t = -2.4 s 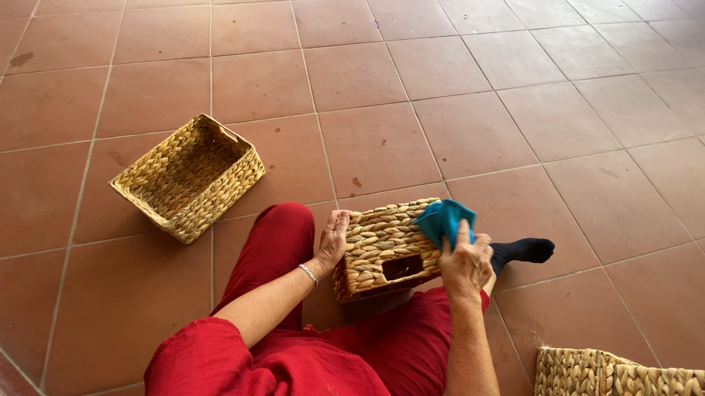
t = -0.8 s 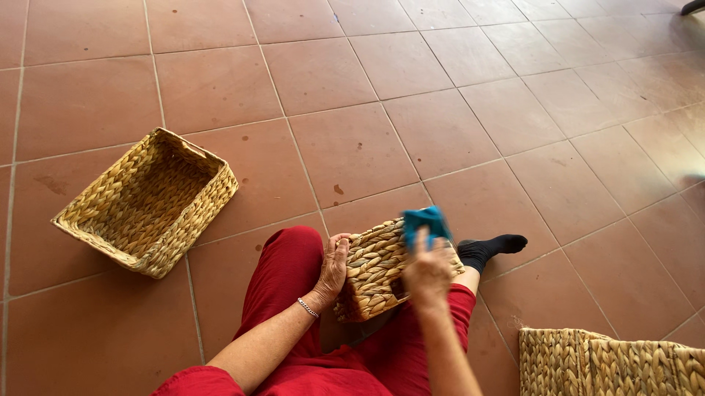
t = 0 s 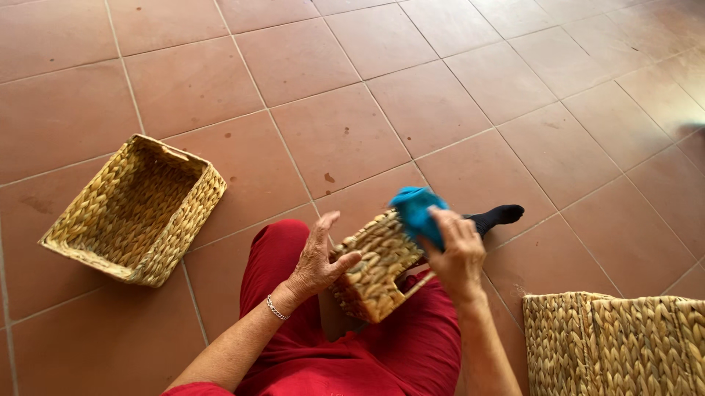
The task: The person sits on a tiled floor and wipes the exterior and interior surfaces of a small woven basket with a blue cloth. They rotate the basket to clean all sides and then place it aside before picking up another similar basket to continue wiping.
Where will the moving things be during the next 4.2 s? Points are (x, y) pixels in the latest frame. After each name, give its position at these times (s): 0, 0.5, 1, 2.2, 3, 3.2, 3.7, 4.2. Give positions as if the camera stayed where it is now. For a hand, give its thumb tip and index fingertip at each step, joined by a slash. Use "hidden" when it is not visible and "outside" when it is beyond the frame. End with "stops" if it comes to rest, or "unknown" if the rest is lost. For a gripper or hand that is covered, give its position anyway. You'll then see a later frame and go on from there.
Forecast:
small woven basket: (378, 265) (384, 251) (376, 275) (383, 271) (373, 271) (380, 257) (382, 275) (378, 263)
blue cloth: (420, 215) (403, 264) (400, 258) (401, 231) (411, 232) (367, 275) (429, 211) (353, 281)
left hand: (361, 259)/(344, 218) (375, 279)/(389, 250) (385, 288)/(409, 266) (396, 252)/(410, 225) (416, 254)/(422, 230) (355, 296)/(368, 270) (432, 227)/(437, 206) (342, 302)/(357, 273)
right hand: (417, 240)/(431, 211) (453, 265)/(463, 245) (439, 271)/(437, 256) (444, 254)/(443, 243) (442, 254)/(441, 242) (439, 254)/(438, 243) (440, 255)/(440, 243) (436, 258)/(434, 247)

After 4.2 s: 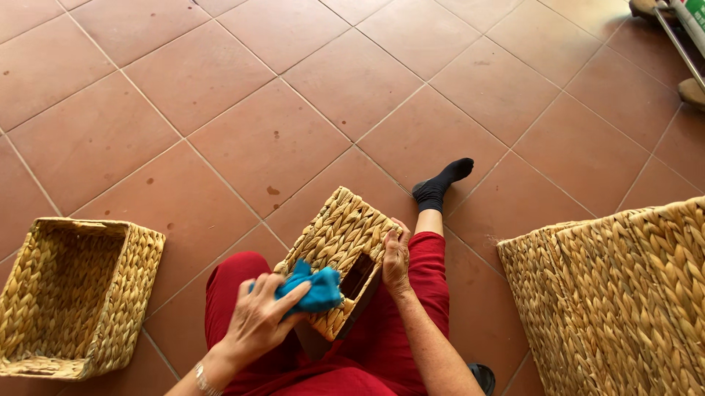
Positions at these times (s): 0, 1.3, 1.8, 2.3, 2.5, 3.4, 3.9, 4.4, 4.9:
small woven basket: (342, 255) (347, 267) (348, 248) (350, 256) (340, 253) (342, 251) (333, 267) (339, 261) (347, 245)
blue cloth: (310, 288) (356, 192) (337, 271) (327, 245) (314, 304) (322, 291) (356, 228) (393, 204) (317, 310)
left hand: (306, 312)/(310, 279) (360, 202)/(356, 179) (334, 290)/(339, 261) (321, 266)/(319, 237) (307, 324)/(312, 289) (316, 314)/(321, 280) (345, 219)/(352, 201) (307, 281)/(290, 249) (293, 256)/(294, 242)
right hand: (395, 232)/(392, 221) (397, 227)/(396, 217) (398, 229)/(396, 217) (397, 228)/(394, 216) (395, 228)/(394, 217) (395, 229)/(393, 218) (386, 245)/(399, 217) (381, 238)/(394, 202) (329, 334)/(322, 311)

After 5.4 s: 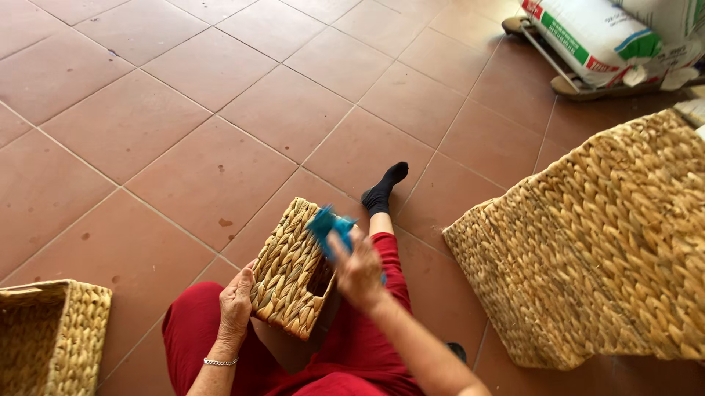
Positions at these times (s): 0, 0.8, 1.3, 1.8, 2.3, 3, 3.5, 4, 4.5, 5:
small woven basket: (295, 270) (309, 247) (305, 264) (305, 268) (315, 250) (320, 269) (272, 325) (246, 325) (302, 278) (299, 264)
blue cloth: (334, 233) (279, 288) (326, 197) (319, 215) (281, 297) (358, 216) (334, 270) (331, 270) (360, 213) (243, 289)
left hand: (249, 270)/(256, 260) (255, 262)/(264, 259) (262, 263)/(267, 262) (257, 271)/(267, 276) (243, 278)/(266, 269) (257, 278)/(270, 271) (186, 317)/(191, 317) (130, 332)/(154, 336) (201, 286)/(231, 279) (217, 310)/(220, 303)
right hand: (336, 257)/(330, 235) (305, 302)/(283, 281) (329, 214)/(323, 192) (336, 231)/(322, 212) (295, 319)/(276, 298) (356, 213)/(353, 209) (337, 275)/(338, 263) (322, 260)/(327, 254) (356, 226)/(367, 203) (271, 300)/(255, 277)

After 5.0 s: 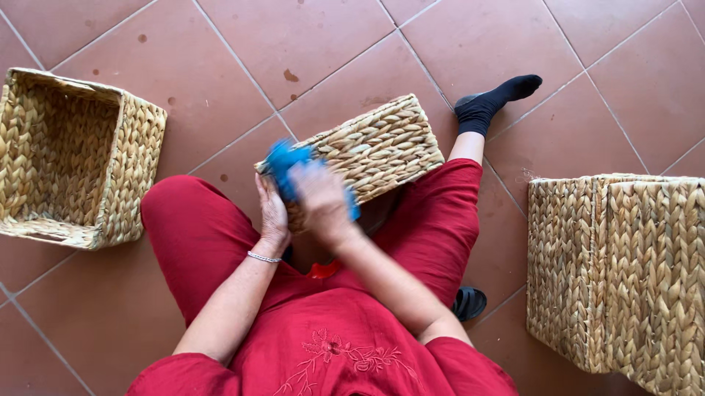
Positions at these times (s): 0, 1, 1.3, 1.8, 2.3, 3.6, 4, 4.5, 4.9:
small woven basket: (358, 156) (350, 165) (357, 159) (359, 157) (371, 144) (366, 150) (368, 153) (373, 145) (362, 153)
blue cloth: (293, 169) (380, 144) (389, 135) (443, 106) (324, 160) (373, 131) (395, 116) (320, 165) (443, 110)
left hand: (263, 176)/(267, 166) (266, 176)/(268, 168) (277, 173)/(285, 161) (290, 162)/(284, 155) (284, 147)/(282, 142) (282, 145)/(278, 134) (285, 142)/(281, 137) (277, 143)/(279, 134) (285, 143)/(280, 136)
right hand: (319, 191)/(309, 163) (382, 168)/(382, 147) (375, 159)/(386, 134) (422, 128)/(434, 102) (340, 186)/(328, 161) (363, 159)/(370, 133) (394, 136)/(397, 110) (336, 190)/(332, 162) (433, 132)/(443, 107)

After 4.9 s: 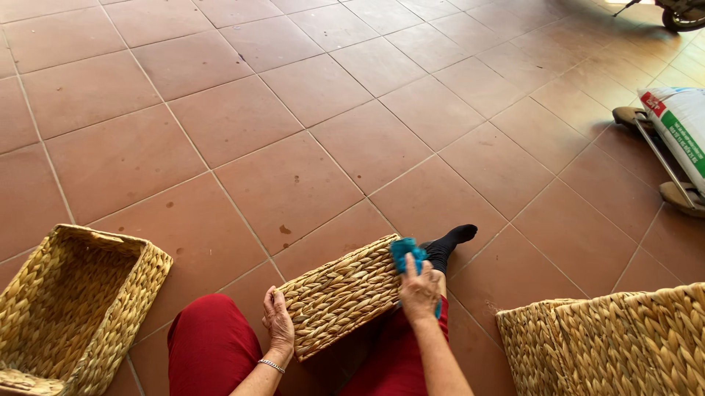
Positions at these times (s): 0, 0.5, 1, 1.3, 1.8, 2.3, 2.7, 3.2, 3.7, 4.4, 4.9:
small woven basket: (344, 295) (354, 282) (342, 290) (352, 285) (340, 294) (346, 296) (346, 296) (340, 300) (354, 297) (353, 299) (344, 305)
blue cloth: (408, 257) (291, 290) (398, 248) (296, 306) (407, 260) (360, 289) (361, 280) (401, 256) (300, 325) (295, 336) (436, 273)
left hand: (277, 287)/(272, 282) (273, 282)/(267, 268) (274, 281)/(273, 274) (278, 286)/(270, 275) (272, 287)/(271, 279) (286, 289)/(271, 283) (274, 288)/(271, 281) (273, 295)/(271, 285) (265, 308)/(268, 297) (262, 314)/(265, 303) (258, 317)/(258, 306)
right hand: (402, 276)/(407, 256) (305, 316)/(295, 291) (385, 269)/(392, 246) (310, 335)/(301, 310) (391, 284)/(400, 262) (370, 313)/(364, 292) (364, 310)/(361, 284) (399, 279)/(398, 257) (321, 353)/(306, 332) (314, 365)/(301, 342) (431, 287)/(438, 270)

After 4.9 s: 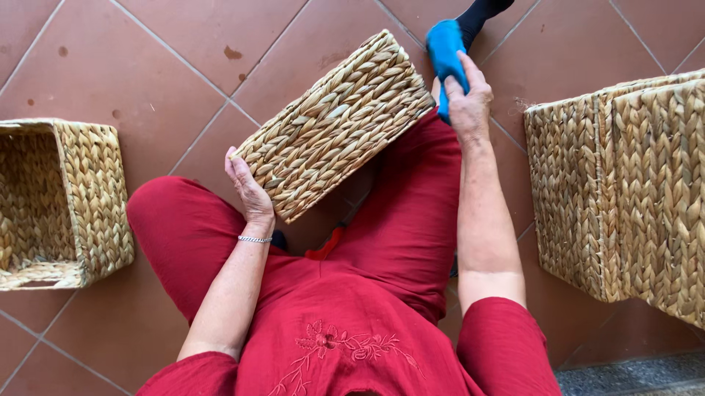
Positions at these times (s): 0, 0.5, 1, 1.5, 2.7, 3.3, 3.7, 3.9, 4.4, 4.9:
small woven basket: (333, 124) (321, 129) (364, 120) (322, 147) (354, 123) (359, 119) (344, 138) (334, 137) (340, 136) (349, 125)
blue cloth: (447, 58) (427, 61) (338, 154) (357, 86) (283, 178) (296, 127) (411, 58) (396, 70) (411, 80) (283, 193)
left hand: (232, 162)/(232, 148) (221, 160)/(251, 144) (263, 128)/(273, 117) (262, 136)/(267, 126) (265, 124)/(288, 115) (265, 119)/(288, 111) (268, 122)/(291, 113) (262, 114)/(288, 109) (267, 112)/(292, 108) (261, 111)/(284, 108)
right hand: (441, 80)/(451, 53) (434, 83)/(432, 53) (355, 195)/(351, 160) (372, 123)/(367, 89) (310, 213)/(285, 187) (326, 164)/(307, 131) (404, 102)/(406, 66) (381, 116)/(387, 81) (409, 120)/(413, 90) (317, 220)/(290, 207)

